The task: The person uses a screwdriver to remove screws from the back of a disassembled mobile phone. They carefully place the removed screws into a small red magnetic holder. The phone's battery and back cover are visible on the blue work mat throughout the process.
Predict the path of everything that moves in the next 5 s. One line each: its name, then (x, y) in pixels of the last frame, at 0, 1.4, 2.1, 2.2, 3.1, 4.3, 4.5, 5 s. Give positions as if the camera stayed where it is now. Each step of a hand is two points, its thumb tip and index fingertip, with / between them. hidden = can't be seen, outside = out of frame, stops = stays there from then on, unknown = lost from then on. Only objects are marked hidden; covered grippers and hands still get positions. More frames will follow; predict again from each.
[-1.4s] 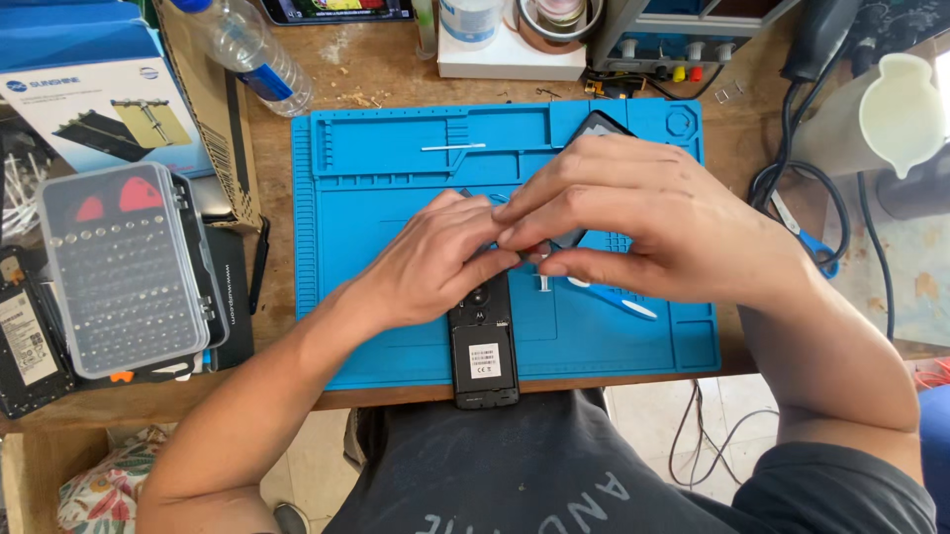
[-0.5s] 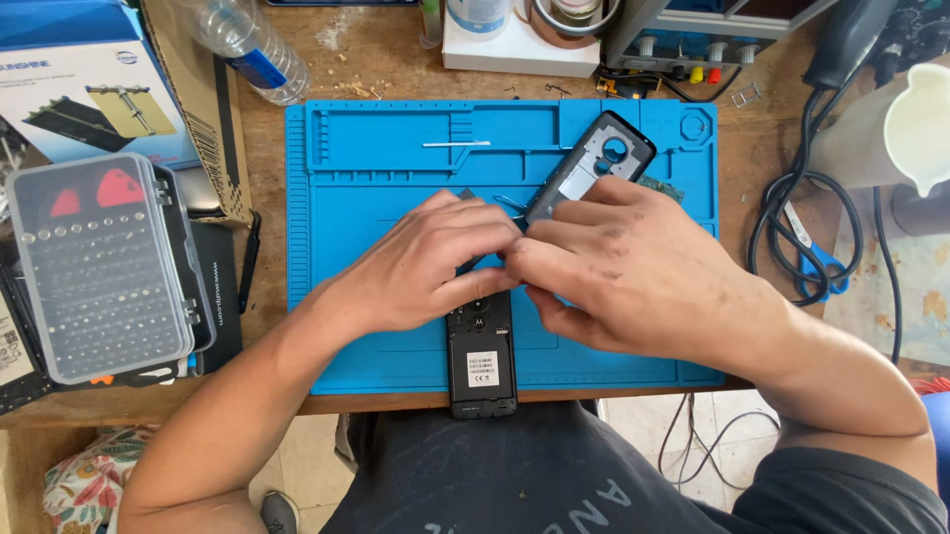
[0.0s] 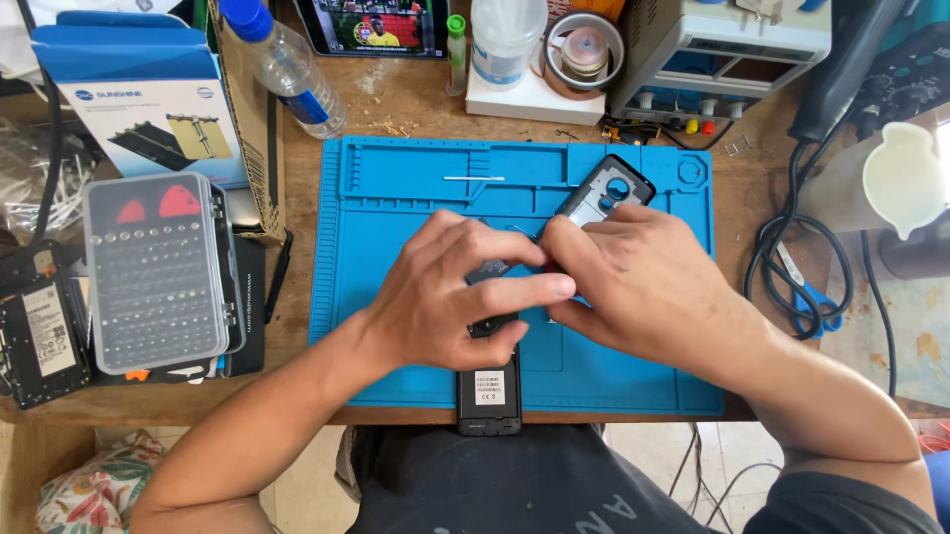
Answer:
red and black precision screwdriver: hidden (548, 286) (541, 281) (538, 284) (537, 276) (538, 287) (552, 263) hidden
left hand: (525, 301)/(560, 289) (510, 284)/(541, 286) (506, 300)/(540, 286) (494, 279)/(532, 278) (494, 289)/(534, 279) (503, 278)/(537, 277) (484, 269)/(522, 267) (365, 291)/(378, 291)
right hand: (546, 277)/(573, 266) (506, 317)/(551, 281) (521, 314)/(532, 276) (512, 312)/(540, 278) (527, 323)/(520, 276) (498, 302)/(547, 276) (529, 302)/(567, 266) (712, 520)/(751, 508)

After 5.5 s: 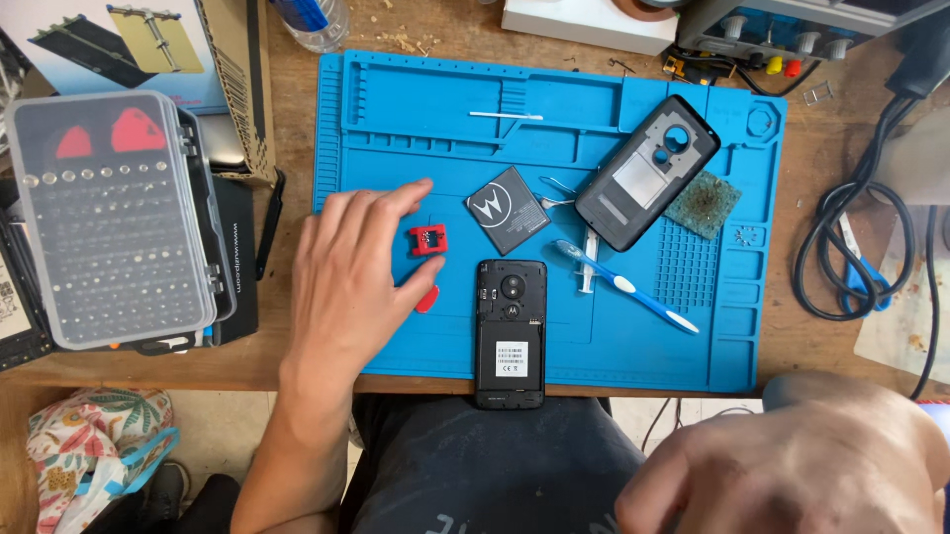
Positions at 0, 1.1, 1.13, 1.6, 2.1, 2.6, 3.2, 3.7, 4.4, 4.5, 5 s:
red and black precision screwdriver: hidden (622, 275) (623, 275) (627, 273) (683, 227) (656, 237) (627, 250) (612, 252) (622, 251) (619, 256) (613, 262)
small red magnetizer block: (427, 240) (457, 285) (458, 285) (458, 276) (432, 228) (457, 246) (465, 223) stops
left hand: (436, 261)/(425, 188) (481, 295)/(459, 267) (481, 296)/(459, 268) (481, 287)/(462, 259) (439, 245)/(426, 221) (465, 261)/(456, 235) (511, 302)/(485, 268) (481, 261)/(472, 265) (453, 253)/(460, 237) (479, 277)/(471, 253) (495, 286)/(481, 285)
right hand: outside/(838, 524) (641, 298)/(634, 270) (640, 299)/(633, 270) (650, 294)/(642, 268) (719, 233)/(698, 214) (683, 241)/(662, 222) (657, 253)/(637, 236) (638, 259)/(617, 239) (643, 260)/(624, 242) (646, 265)/(627, 245) (636, 270)/(618, 254)

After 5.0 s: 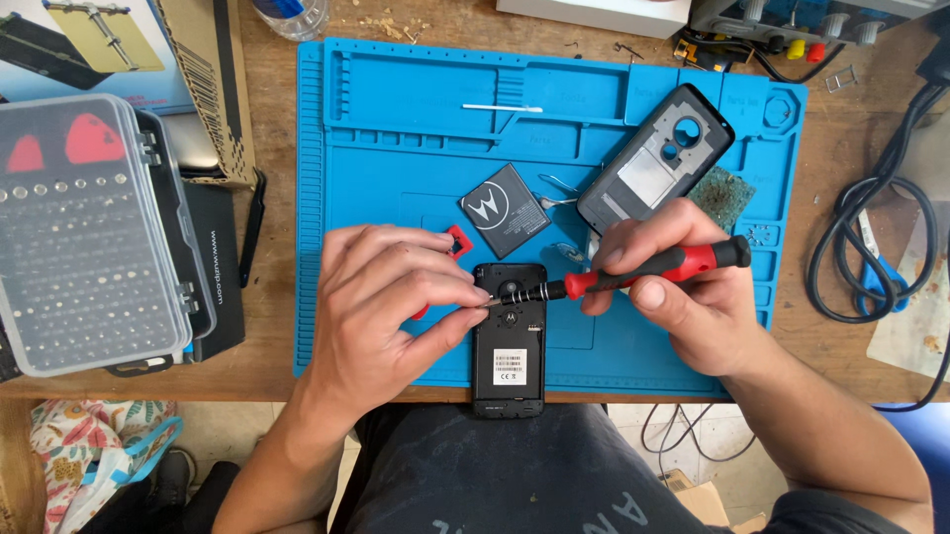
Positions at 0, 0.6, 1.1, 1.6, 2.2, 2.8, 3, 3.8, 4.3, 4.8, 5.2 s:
red and black precision screwdriver: (617, 277) (609, 318) (655, 278) (638, 305) (631, 319) (627, 325) (626, 328) (628, 324) (628, 320) (620, 339) (606, 336)
left hand: (489, 303)/(475, 301) (482, 277)/(473, 295) (460, 284)/(457, 301) (479, 312)/(482, 312) (478, 305)/(482, 308) (475, 301)/(478, 306) (477, 299)/(479, 308) (487, 305)/(482, 298) (456, 297)/(455, 291) (430, 282)/(445, 292) (433, 320)/(460, 332)
right hand: (643, 288)/(623, 267) (603, 347)/(594, 316) (683, 299)/(661, 271) (668, 330)/(646, 304) (654, 348)/(630, 320) (647, 357)/(631, 328) (647, 362)/(630, 331) (645, 359)/(635, 316) (628, 349)/(623, 313) (642, 351)/(697, 322) (628, 352)/(682, 312)

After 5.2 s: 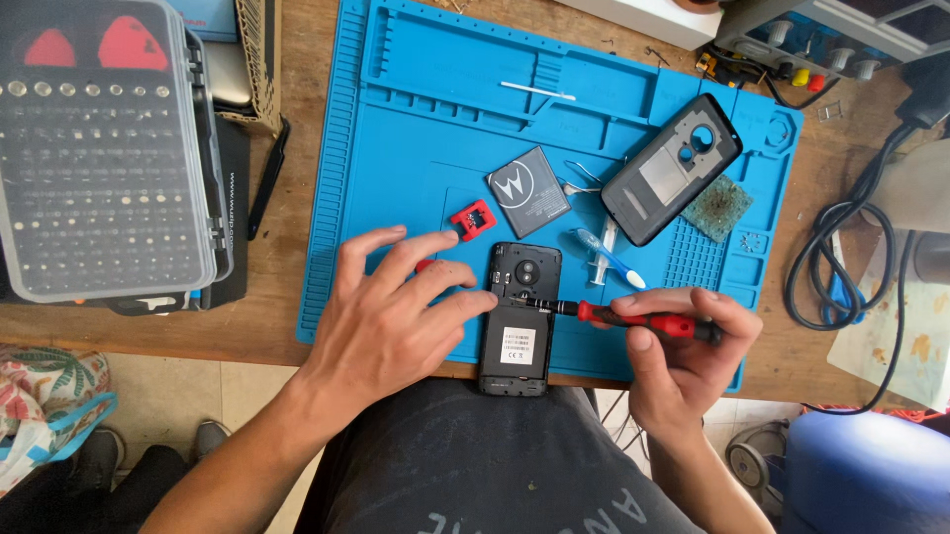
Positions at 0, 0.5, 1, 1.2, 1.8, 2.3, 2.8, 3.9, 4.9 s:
red and black precision screwdriver: (623, 317) (608, 315) (601, 317) (601, 324) (604, 296) (601, 295) (598, 295) (597, 295) (519, 314)
left hand: (454, 290)/(483, 302) (469, 279)/(485, 297) (464, 275)/(484, 295) (460, 276)/(483, 296) (453, 280)/(478, 294) (463, 280)/(478, 295) (469, 275)/(479, 295) (470, 279)/(481, 293) (474, 291)/(479, 296)
right hand: (643, 333)/(699, 298) (629, 333)/(691, 293) (621, 335)/(684, 305) (618, 342)/(691, 313) (632, 305)/(682, 266) (626, 295)/(670, 260) (621, 297)/(663, 264) (619, 301)/(660, 275) (549, 351)/(534, 337)

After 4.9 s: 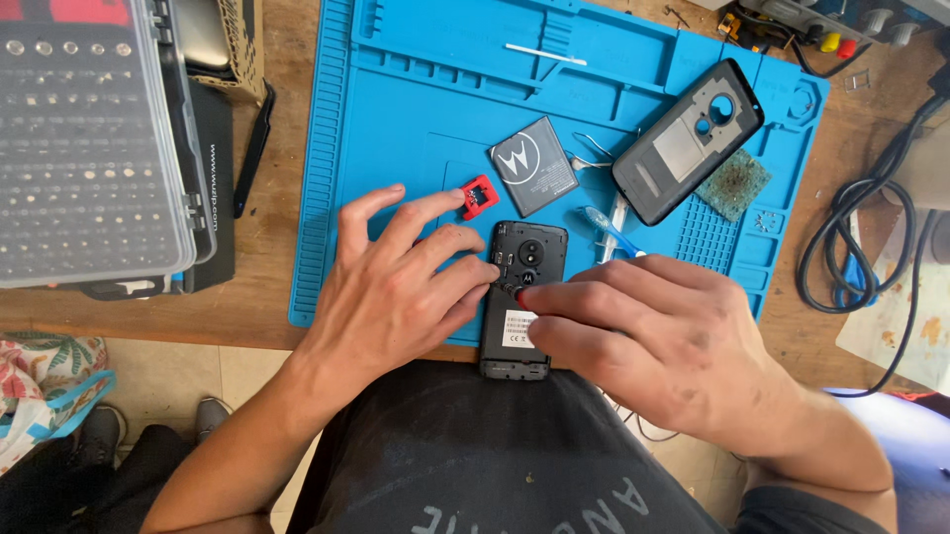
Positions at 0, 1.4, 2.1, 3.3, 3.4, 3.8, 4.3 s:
red and black precision screwdriver: (528, 298) (520, 285) (533, 295) (552, 313) (557, 310) (555, 320) (551, 324)
left hand: (477, 272)/(483, 277) (540, 305)/(490, 287) (557, 307)/(523, 302) (574, 324)/(536, 318) (573, 324)/(547, 312) (580, 341)/(550, 324) (574, 346)/(539, 330)
right hand: (561, 338)/(545, 323) (532, 341)/(521, 294) (506, 302)/(542, 274) (656, 212)/(674, 196) (653, 207)/(667, 196) stops

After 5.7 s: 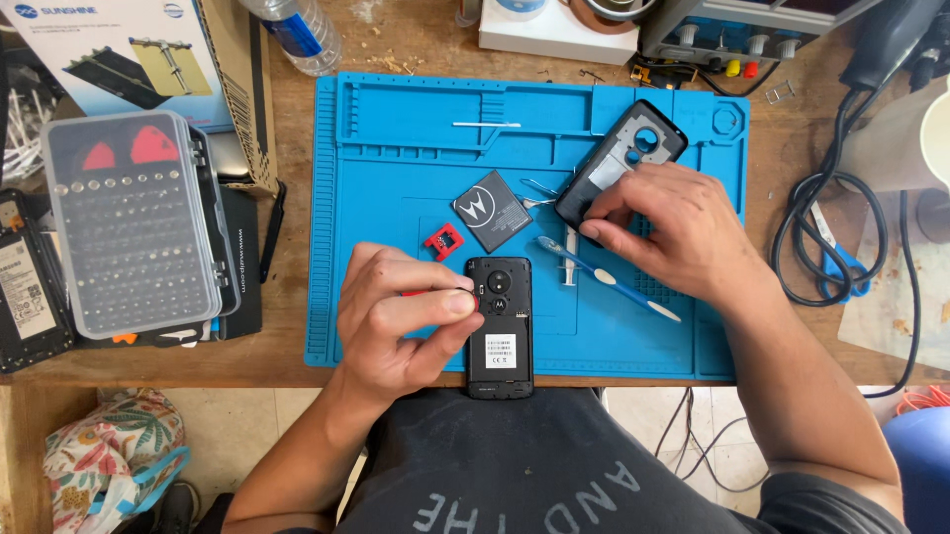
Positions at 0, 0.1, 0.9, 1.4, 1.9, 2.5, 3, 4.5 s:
red and black precision screwdriver: (468, 301) (467, 305) (465, 318) (463, 312) (464, 306) (468, 323) (466, 313) (549, 336)
left hand: (478, 314)/(464, 304) (475, 314)/(462, 307) (489, 342)/(462, 317) (484, 323)/(463, 314) (477, 322)/(468, 307) (493, 335)/(470, 325) (484, 327)/(472, 314) (539, 400)/(522, 396)
right hand: (585, 220)/(594, 217) (585, 221)/(595, 218) (586, 224)/(594, 221) (585, 224)/(594, 219) (584, 222)/(593, 218) (583, 222)/(592, 217) (582, 221)/(591, 218) (553, 341)/(550, 304)

